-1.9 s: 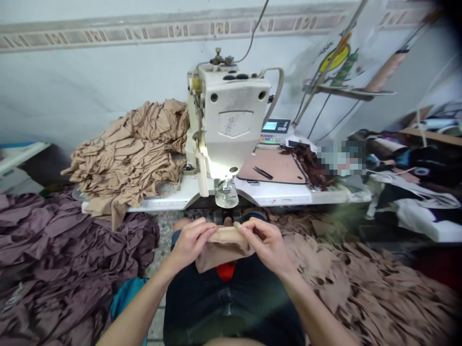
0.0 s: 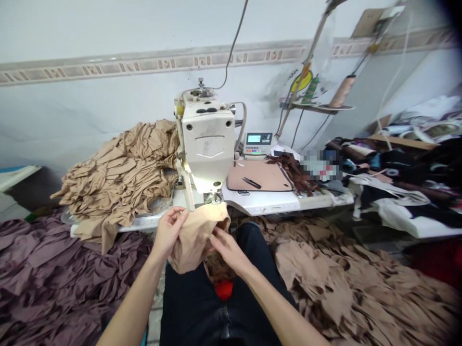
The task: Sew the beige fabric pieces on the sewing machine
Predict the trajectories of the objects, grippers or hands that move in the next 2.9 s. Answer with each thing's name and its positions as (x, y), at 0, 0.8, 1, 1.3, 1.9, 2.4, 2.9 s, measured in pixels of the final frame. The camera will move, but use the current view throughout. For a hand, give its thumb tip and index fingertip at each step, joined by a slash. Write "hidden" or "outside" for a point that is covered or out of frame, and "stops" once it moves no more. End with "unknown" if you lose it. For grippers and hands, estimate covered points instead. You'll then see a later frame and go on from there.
beige fabric piece: (196, 235) (223, 289) (225, 283) (223, 263) (224, 242) (223, 228) (229, 243)
left hand: (188, 213)/(186, 212) (226, 258)/(222, 272) (224, 267)/(217, 277) (210, 247)/(216, 241) (207, 217)/(206, 226) (209, 202)/(202, 204) (194, 222)/(195, 218)
right hand: (210, 236)/(203, 231) (222, 276)/(228, 286) (227, 270)/(233, 275) (226, 242)/(232, 250) (232, 211)/(236, 219) (233, 200)/(236, 207) (247, 244)/(251, 255)

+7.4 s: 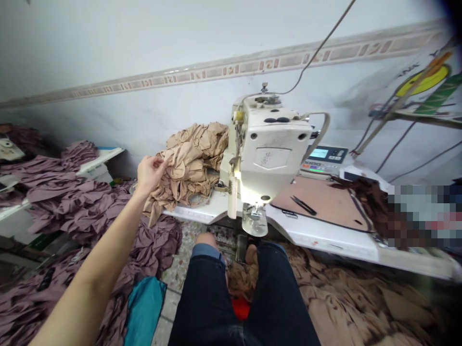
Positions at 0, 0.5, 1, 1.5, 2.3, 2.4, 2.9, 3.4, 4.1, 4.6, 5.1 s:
beige fabric piece: hidden (175, 164) (184, 228) (251, 297) (259, 323) (260, 321) (253, 297) (249, 268) (252, 246) (255, 238) (233, 236)
left hand: (164, 162)/(163, 163) (171, 157)/(170, 157) (222, 245)/(221, 243) (240, 279)/(244, 278) (257, 317)/(252, 306) (258, 319)/(250, 303) (257, 286)/(248, 287) (241, 248)/(247, 254) (250, 215)/(242, 212) (245, 210)/(240, 208) (227, 217)/(222, 221)

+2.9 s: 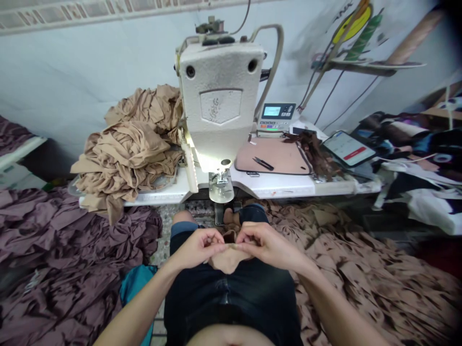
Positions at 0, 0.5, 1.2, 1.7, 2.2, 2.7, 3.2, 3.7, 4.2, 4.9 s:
beige fabric piece: (228, 259) (220, 236) (221, 215) (223, 206) (202, 212) (227, 242) (233, 257) (226, 240) (227, 227) (229, 209)
left hand: (230, 248)/(224, 250) (211, 221)/(217, 223) (214, 186)/(206, 185) (209, 183)/(204, 182) (192, 194)/(189, 199) (211, 233)/(212, 230) (225, 245)/(222, 251) (210, 224)/(218, 222) (209, 209)/(212, 218) (214, 182)/(206, 182)
right hand: (234, 245)/(239, 250) (232, 219)/(233, 227) (235, 187)/(237, 195) (240, 187)/(244, 200) (222, 217)/(218, 220) (220, 247)/(240, 257) (237, 239)/(243, 248) (237, 222)/(239, 232) (239, 202)/(241, 211) (244, 181)/(246, 188)

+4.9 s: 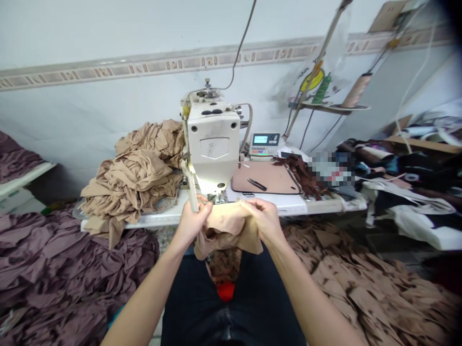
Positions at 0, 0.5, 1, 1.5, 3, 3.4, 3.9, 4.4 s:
beige fabric piece: (227, 228) (226, 238) (243, 241) hidden hidden hidden hidden hidden
beige fabric piece: hidden hidden hidden hidden (215, 281) (230, 277) (220, 256) (221, 239)
left hand: (213, 203)/(206, 202) (195, 211)/(196, 213) (100, 213)/(84, 203) (59, 208)/(53, 213) (208, 249)/(209, 252) (224, 261)/(223, 265) (210, 241)/(216, 245) (211, 217)/(207, 226)
right hand: (239, 201)/(242, 208) (249, 241)/(253, 251) (275, 250)/(276, 254) unknown

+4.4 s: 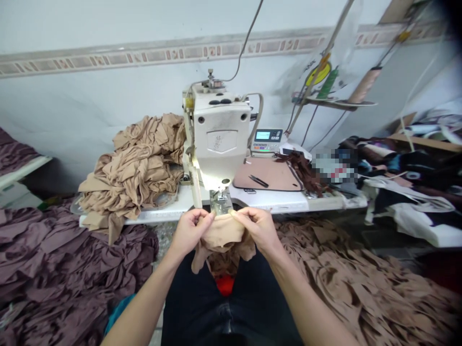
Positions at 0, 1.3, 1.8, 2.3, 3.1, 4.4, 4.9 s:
beige fabric piece: (224, 235) (211, 227) (219, 237) (234, 287) (230, 243) (228, 239) (245, 239)
left hand: (214, 213)/(210, 222) (196, 215)/(194, 220) (205, 230)/(205, 239) (232, 269)/(226, 276) (212, 221)/(217, 226) (195, 220)/(195, 218) (112, 168)/(113, 167)
right hand: (233, 212)/(234, 221) (240, 227)/(238, 233) (221, 237)/(221, 244) (234, 270)/(239, 277) (235, 219)/(234, 226) (251, 245)/(251, 255) (270, 246)/(273, 252)

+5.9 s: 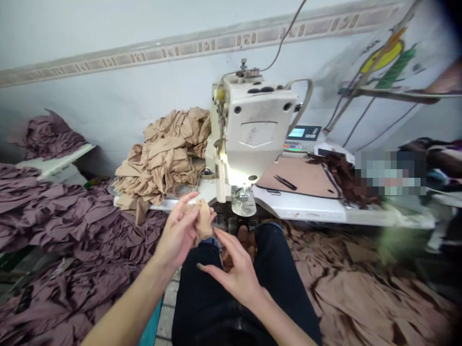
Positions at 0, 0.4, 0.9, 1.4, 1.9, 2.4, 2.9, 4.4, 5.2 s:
beige fabric piece: (203, 219) (234, 246) (252, 274) (242, 251) (245, 230) (250, 217) (234, 220) (245, 258) (246, 233)
left hand: (201, 203)/(198, 194) (227, 247)/(226, 241) (242, 263)/(236, 263) (229, 235)/(236, 238) (235, 206)/(229, 210) (240, 192)/(232, 189) (219, 204)/(214, 206) (234, 241)/(239, 237) (236, 207)/(231, 214)
right hand: (205, 265)/(209, 239) (237, 250)/(235, 243) (252, 264)/(254, 269) (257, 236)/(258, 246) (260, 206)/(260, 214) (266, 196)/(265, 203) (267, 223)/(263, 224) (251, 241)/(253, 250) (255, 208)/(257, 215)

